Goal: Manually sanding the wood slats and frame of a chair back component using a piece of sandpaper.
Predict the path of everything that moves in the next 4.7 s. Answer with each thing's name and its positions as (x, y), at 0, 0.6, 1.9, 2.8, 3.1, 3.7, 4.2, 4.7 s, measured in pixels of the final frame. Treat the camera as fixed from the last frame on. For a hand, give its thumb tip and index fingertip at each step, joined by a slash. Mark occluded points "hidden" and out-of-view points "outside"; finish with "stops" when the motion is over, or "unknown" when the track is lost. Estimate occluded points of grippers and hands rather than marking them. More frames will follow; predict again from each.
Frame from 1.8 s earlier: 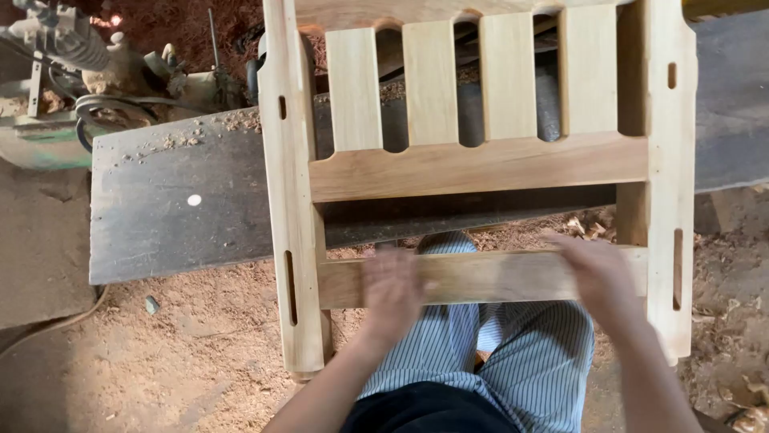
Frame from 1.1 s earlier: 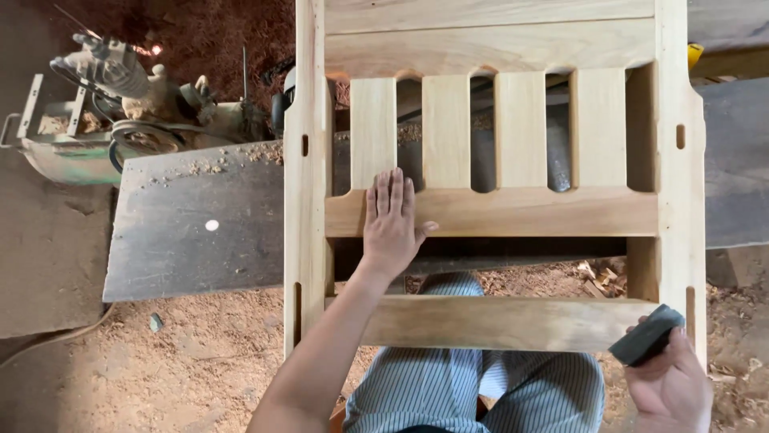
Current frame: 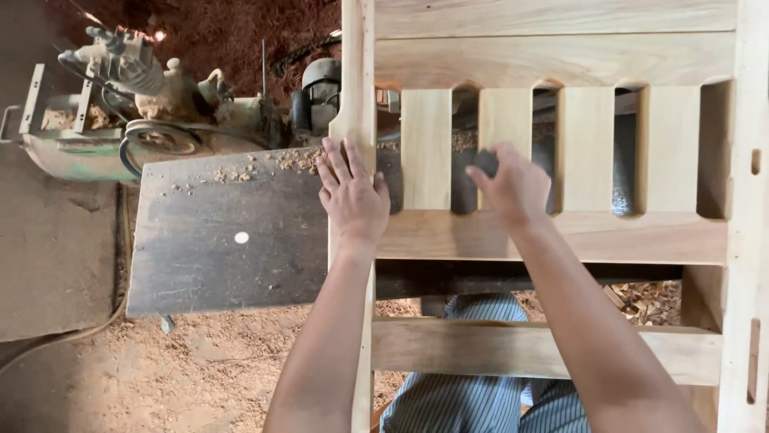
small folded dark sandpaper: (487, 165) (479, 178) (543, 221) (472, 189) (466, 151) (473, 181) (475, 178) (434, 132)
left hand: (378, 180)/(342, 143) (373, 178)/(340, 142) (531, 274)/(530, 222) (501, 220)/(471, 185) (492, 177)/(464, 146) (490, 212)/(468, 181) (492, 208)/(474, 175) (443, 156)/(419, 130)
right hand: (467, 170)/(492, 156) (462, 191)/(484, 171) (541, 221)/(554, 199) (563, 201)/(591, 175) stops

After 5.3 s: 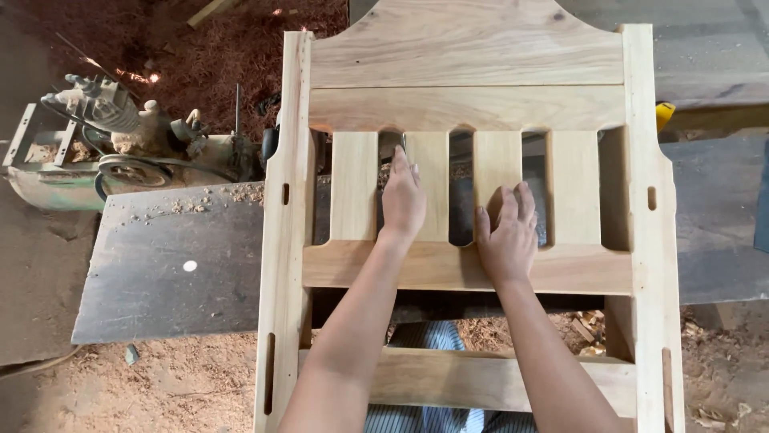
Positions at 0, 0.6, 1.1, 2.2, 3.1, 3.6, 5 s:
small folded dark sandpaper: (402, 149) (486, 228) (469, 215) (439, 158) (438, 181) (446, 158) (558, 214)
left hand: (412, 167)/(398, 146) (475, 269)/(477, 228) (415, 175)/(405, 135) (358, 181)/(328, 154) (359, 192)/(326, 167) (363, 188)/(331, 161) (445, 285)/(471, 257)
right hand: (480, 210)/(507, 189) (483, 248)/(492, 222) (467, 223)/(477, 199) (414, 174)/(453, 149) (396, 211)/(451, 170) (413, 176)/(459, 149) (563, 209)/(570, 195)

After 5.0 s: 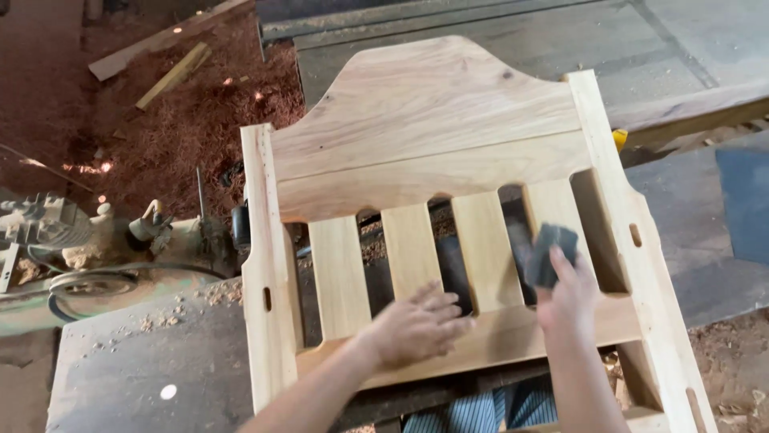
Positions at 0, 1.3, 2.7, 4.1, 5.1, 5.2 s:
small folded dark sandpaper: (552, 255) (466, 228) (581, 353) (623, 337) (565, 267) (572, 278)
left hand: (458, 351)/(477, 315) (347, 199)/(314, 169) (489, 384)/(482, 329) (572, 358)/(573, 325) (521, 339)/(514, 296) (523, 338)/(516, 296)
right hand: (556, 250)/(559, 235) (450, 241)/(471, 228) (573, 354)/(584, 330) (628, 322)/(627, 316) (545, 269)/(570, 257) (551, 282)/(574, 271)

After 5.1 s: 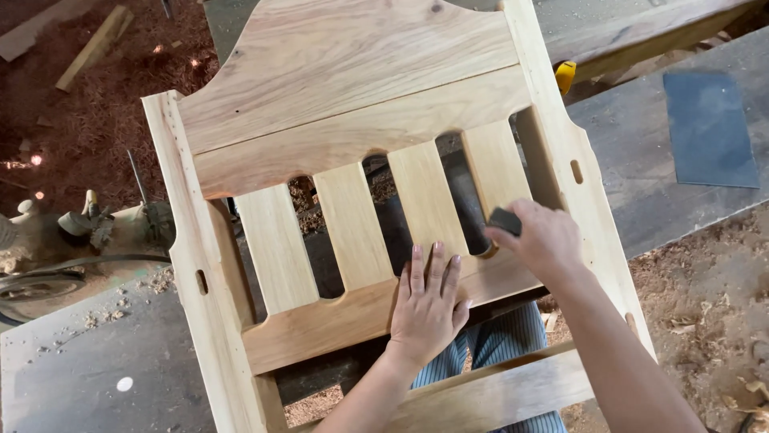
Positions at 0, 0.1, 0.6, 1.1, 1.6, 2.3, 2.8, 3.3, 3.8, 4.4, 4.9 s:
small folded dark sandpaper: (506, 224) (513, 234) (493, 209) (650, 264) (631, 286) (590, 221) (519, 167) (462, 126) (446, 130) stops
left hand: (465, 302)/(455, 259) (466, 301)/(456, 259) (465, 305)/(455, 262) (529, 255)/(533, 188) (560, 269)/(556, 225) (478, 315)/(482, 260) (464, 224)/(437, 168) (254, 165)/(211, 129) (228, 187)/(189, 150) stops
right hand: (486, 228)/(511, 212) (492, 241)/(516, 226) (476, 220)/(501, 210) (668, 253)/(669, 245) (644, 284)/(646, 272) (584, 230)/(590, 203) (523, 172)/(532, 154) (449, 146)/(468, 120) (448, 144)/(453, 119) (443, 141)/(446, 114) (459, 130)/(455, 107)

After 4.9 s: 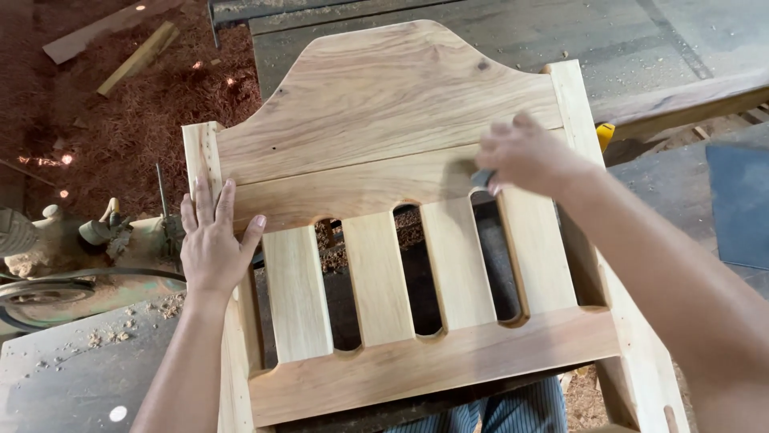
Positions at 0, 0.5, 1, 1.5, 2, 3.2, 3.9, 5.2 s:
small folded dark sandpaper: (483, 179) (482, 192) (522, 156) (426, 196) (423, 197) (419, 182) (341, 189) (312, 201)
left hand: (263, 218)/(227, 180) (264, 219)/(228, 180) (263, 216)/(225, 179) (260, 217)/(224, 178) (256, 216)/(220, 180) (254, 215)/(219, 179) (250, 212)/(220, 177) (249, 211)/(219, 176)
right hand: (500, 185)/(498, 161) (492, 201)/(501, 175) (512, 150)/(519, 142) (415, 196)/(444, 159) (413, 200)/(435, 185) (401, 182)/(431, 159) (332, 207)/(351, 172) (331, 213)/(336, 211)

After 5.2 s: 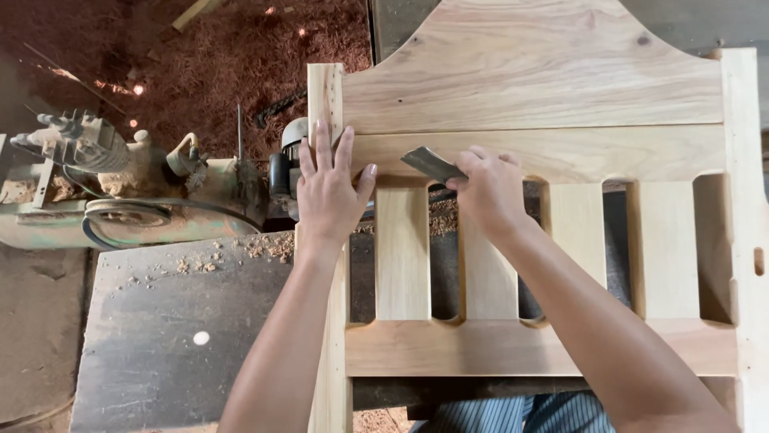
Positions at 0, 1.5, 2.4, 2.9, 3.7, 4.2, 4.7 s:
small folded dark sandpaper: (434, 166) (428, 164) (426, 169) (428, 173) (436, 171) (424, 178) (535, 129)
left hand: (370, 167)/(345, 127) (309, 150)/(299, 131) (306, 150)/(298, 132) (317, 148)/(305, 135) (309, 153)/(299, 135) (316, 151)/(308, 140) (312, 156)/(304, 140)
right hand: (452, 181)/(458, 180) (441, 180)/(451, 177) (439, 180)/(448, 178) (437, 184)/(449, 184) (445, 186)/(461, 183) (432, 180)/(441, 177) (517, 160)/(518, 149)

